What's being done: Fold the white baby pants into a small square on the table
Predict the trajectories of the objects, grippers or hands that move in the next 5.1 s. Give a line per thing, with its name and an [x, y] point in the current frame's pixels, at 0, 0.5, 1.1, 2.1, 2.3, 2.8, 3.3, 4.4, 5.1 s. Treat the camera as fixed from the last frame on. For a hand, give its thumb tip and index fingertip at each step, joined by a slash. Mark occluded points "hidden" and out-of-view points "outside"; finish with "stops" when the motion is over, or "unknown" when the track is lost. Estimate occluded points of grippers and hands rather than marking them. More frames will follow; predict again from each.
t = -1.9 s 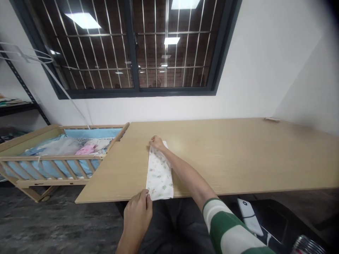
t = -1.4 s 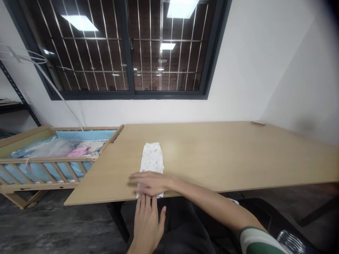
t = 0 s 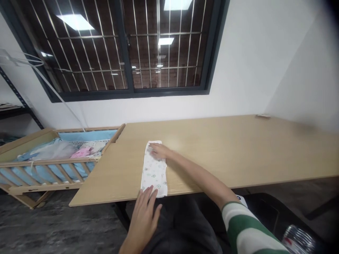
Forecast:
white patterned baby pants: [154, 169] [154, 169] [160, 173] [157, 163] [158, 159] [157, 165] [155, 162] [158, 162] [158, 159]
left hand: [157, 203]/[158, 190] [134, 204]/[151, 195] [144, 200]/[155, 191] [165, 175]/[157, 166] [167, 184]/[159, 174] [165, 183]/[158, 171] [149, 176]/[152, 173] [147, 161]/[146, 163] [164, 163]/[157, 154]
right hand: [151, 152]/[148, 147] [164, 196]/[161, 196] [174, 191]/[167, 188] [154, 155]/[151, 147] [146, 178]/[138, 171] [150, 159]/[146, 153] [157, 161]/[156, 157] [167, 155]/[168, 151] [159, 164]/[156, 155]

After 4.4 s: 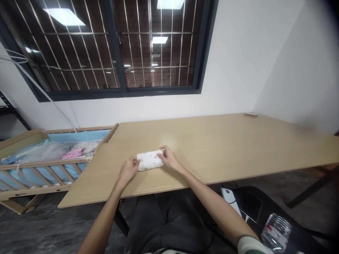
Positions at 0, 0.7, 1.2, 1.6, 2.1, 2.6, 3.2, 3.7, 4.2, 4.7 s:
white patterned baby pants: [150, 160] [150, 157] [150, 161] [151, 160] [150, 152] [153, 160] [152, 155] [152, 161] [153, 160] [136, 190]
left hand: [139, 159]/[139, 161] [155, 161]/[149, 153] [149, 168]/[145, 159] [146, 167]/[146, 160] [144, 156]/[140, 148] [153, 164]/[146, 161] [163, 175]/[154, 167] [162, 175]/[154, 166] [144, 161]/[140, 164] [132, 186]/[126, 193]
right hand: [159, 153]/[160, 149] [151, 162]/[148, 153] [158, 162]/[156, 152] [159, 165]/[154, 155] [156, 142]/[156, 135] [151, 150]/[151, 145] [147, 166]/[142, 162] [151, 153]/[148, 148] [153, 147]/[151, 148] [140, 174]/[140, 173]

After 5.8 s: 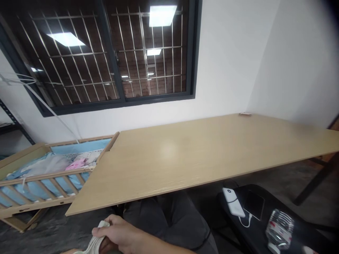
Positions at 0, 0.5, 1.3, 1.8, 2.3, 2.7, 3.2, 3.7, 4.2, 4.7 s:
white patterned baby pants: [96, 241] [93, 239] [156, 160] [158, 164] [158, 158] [155, 161] [154, 161] [154, 161] [149, 171] [145, 172]
right hand: [90, 235]/[98, 227] [116, 221]/[114, 210] [166, 134]/[165, 131] [168, 149]/[165, 146] [167, 149]/[163, 148] [168, 144]/[168, 141] [167, 145]/[167, 145] [164, 142]/[164, 140] [149, 142]/[150, 139] [141, 147]/[140, 144]

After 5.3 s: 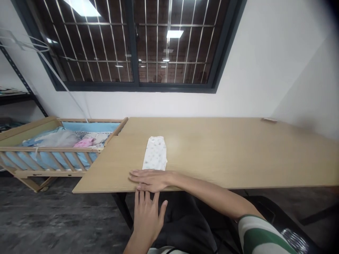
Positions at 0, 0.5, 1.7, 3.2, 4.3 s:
left hand: [162, 200]/[158, 186] [158, 201]/[160, 185] [138, 197]/[151, 191] [166, 180]/[161, 170] [166, 182]/[161, 170]
right hand: [137, 188]/[127, 179] [147, 157]/[144, 149] [163, 194]/[152, 189] [146, 170]/[139, 159] [152, 151]/[150, 144]

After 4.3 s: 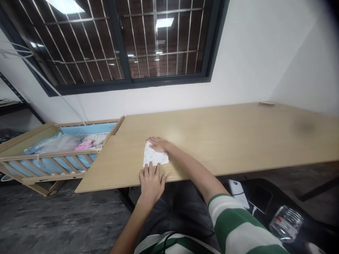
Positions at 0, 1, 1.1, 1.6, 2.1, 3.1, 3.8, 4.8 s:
white patterned baby pants: [155, 155] [157, 158] [157, 162] [159, 158] [160, 154] [159, 153] [160, 151] [160, 150]
left hand: [164, 173]/[159, 162] [148, 169]/[149, 169] [149, 176]/[148, 172] [148, 161]/[147, 162] [152, 148]/[149, 147] [160, 163]/[155, 152] [155, 155]/[151, 148] [173, 168]/[164, 160]
right hand: [149, 145]/[147, 139] [166, 180]/[162, 169] [167, 182]/[162, 172] [168, 157]/[166, 158] [168, 146]/[167, 143] [166, 162]/[161, 149] [162, 140]/[163, 132] [154, 161]/[148, 158]

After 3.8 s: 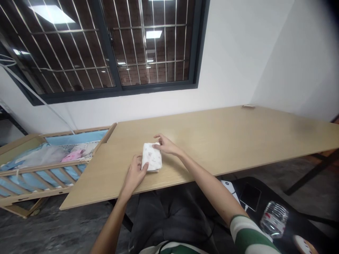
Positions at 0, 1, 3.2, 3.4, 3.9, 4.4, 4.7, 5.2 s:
white patterned baby pants: [152, 157] [152, 156] [99, 236] [97, 235] [83, 233] [124, 176] [149, 155] [154, 156]
left hand: [147, 161]/[142, 155] [165, 173]/[157, 166] unknown
right hand: [153, 146]/[154, 138] [146, 168]/[140, 164] [96, 216]/[100, 222] [93, 218]/[101, 216] [124, 207]/[116, 203] [158, 152]/[149, 146] [166, 127]/[166, 126] [166, 141]/[164, 139]

